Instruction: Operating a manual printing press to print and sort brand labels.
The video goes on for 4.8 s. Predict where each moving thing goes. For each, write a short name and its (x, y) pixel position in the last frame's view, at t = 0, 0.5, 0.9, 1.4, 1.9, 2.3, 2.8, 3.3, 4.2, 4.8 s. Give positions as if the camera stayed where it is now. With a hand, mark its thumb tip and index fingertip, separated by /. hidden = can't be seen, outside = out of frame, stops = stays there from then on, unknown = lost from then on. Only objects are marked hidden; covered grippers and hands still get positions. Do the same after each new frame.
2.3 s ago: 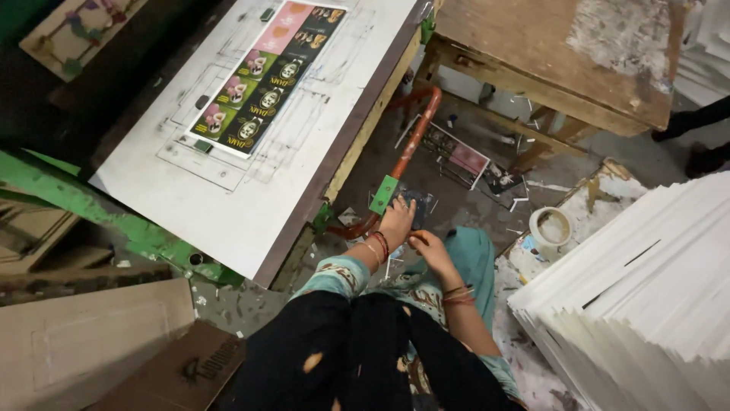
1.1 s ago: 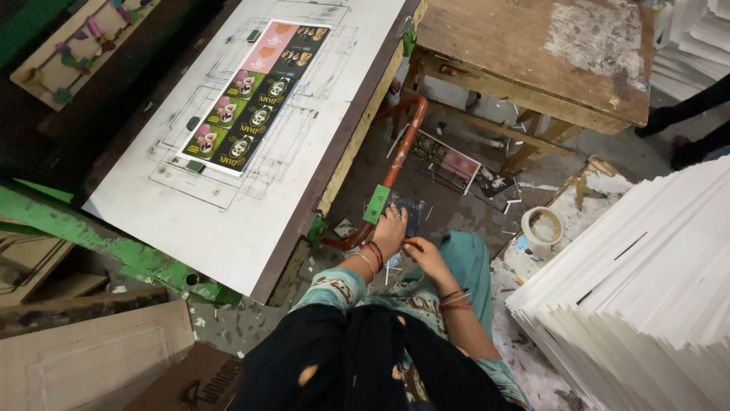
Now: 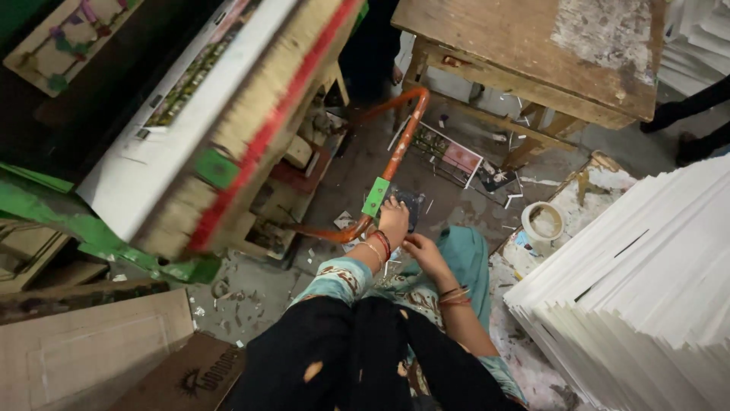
left hand: (401, 218)/(400, 200) (407, 237)/(408, 195) (405, 237)/(406, 194) (404, 232)/(408, 195) (404, 224)/(404, 195) (393, 208)/(390, 179) (401, 206)/(414, 197) (697, 234)/(725, 201) outside (705, 316)/outside
right hand: (403, 242)/(400, 239) (407, 239)/(404, 237) (407, 237)/(404, 235) (407, 237)/(404, 235) (406, 236)/(402, 235) (411, 234)/(408, 232) (448, 267)/(447, 242) unknown

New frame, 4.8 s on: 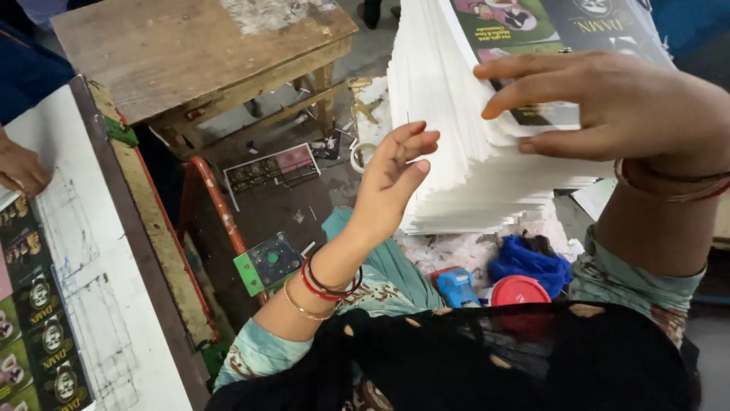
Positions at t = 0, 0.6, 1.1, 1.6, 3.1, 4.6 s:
printed label sheet: (559, 34) (556, 22) (519, 91) (497, 102) (72, 241) (74, 290)
left hand: (426, 167)/(423, 126) (437, 171)/(446, 138) (399, 221)/(403, 169) (358, 227)/(363, 179) (34, 370)/(34, 372) outside
right hand: (524, 147)/(493, 112) (526, 125)/(503, 98) (379, 259)/(402, 227) (579, 245)/(628, 207) (263, 341)/(243, 323) (197, 355)/(171, 345)

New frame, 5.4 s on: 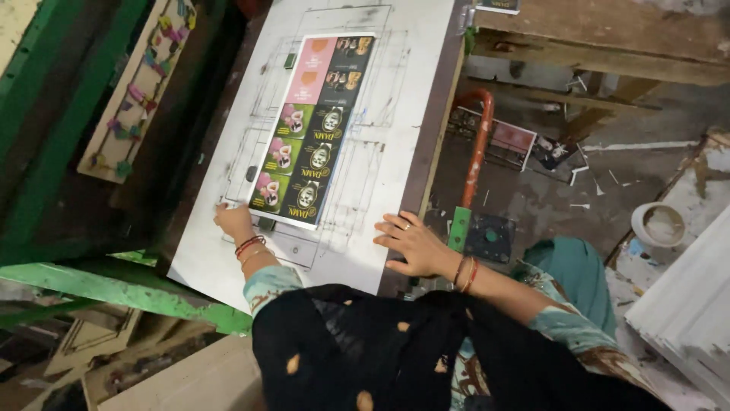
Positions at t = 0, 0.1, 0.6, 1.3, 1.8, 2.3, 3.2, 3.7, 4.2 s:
printed label sheet: (314, 126) (332, 141) stops
left hand: (241, 204)/(224, 204) (243, 198)/(216, 196) (455, 305)/(456, 290) (500, 318)/(505, 301) (564, 323)/(571, 306) outside outside outside (590, 289)/(614, 263)
right hand: (388, 266)/(376, 242) (389, 266)/(377, 242) (468, 268)/(479, 234) (505, 278)/(508, 247) outside outside outside outside (716, 376)/(729, 366)

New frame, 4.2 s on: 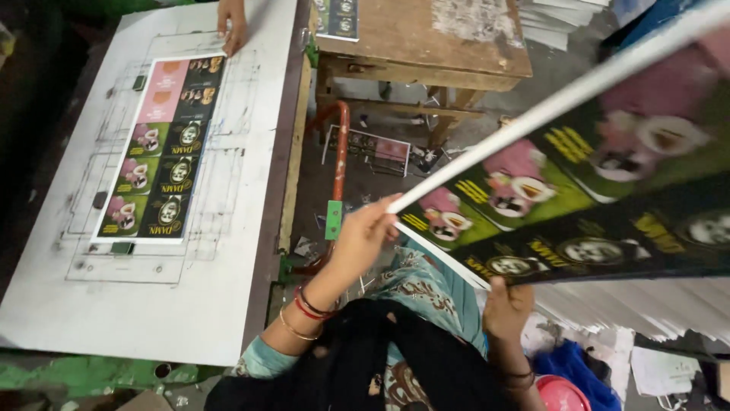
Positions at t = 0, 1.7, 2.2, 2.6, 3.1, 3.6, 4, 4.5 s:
printed label sheet: (593, 183) (315, 204) (310, 209) (312, 209) (295, 199) (266, 135) (213, 141) (202, 164)
left hand: (395, 222)/(404, 198) (224, 281)/(225, 279) (224, 283)/(224, 281) (224, 282)/(226, 279) (206, 248)/(205, 248) (166, 183)/(166, 184) (152, 214)/(146, 214) (133, 231)/(129, 231)
right hand: (508, 279)/(515, 269) outside/(519, 407) unknown

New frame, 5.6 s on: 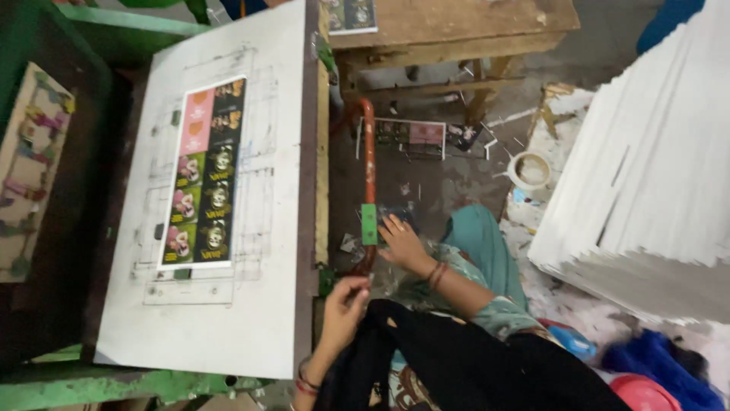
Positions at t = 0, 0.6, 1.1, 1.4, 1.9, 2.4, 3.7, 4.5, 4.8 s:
printed label sheet: hidden hidden outside outside outside outside outside outside (592, 181)
left hand: (365, 292)/(366, 284) (394, 302)/(394, 292) (404, 303)/(405, 293) (429, 285)/(430, 274) (511, 288)/(517, 271) (559, 305)/(571, 286) (652, 334)/(688, 288) (451, 240)/(446, 234) (395, 236)/(399, 232)
right hand: (385, 255)/(381, 227) (398, 246)/(395, 224) (498, 306)/(476, 274) outside outside outside outside (653, 278)/(729, 253) (588, 243)/(661, 207)

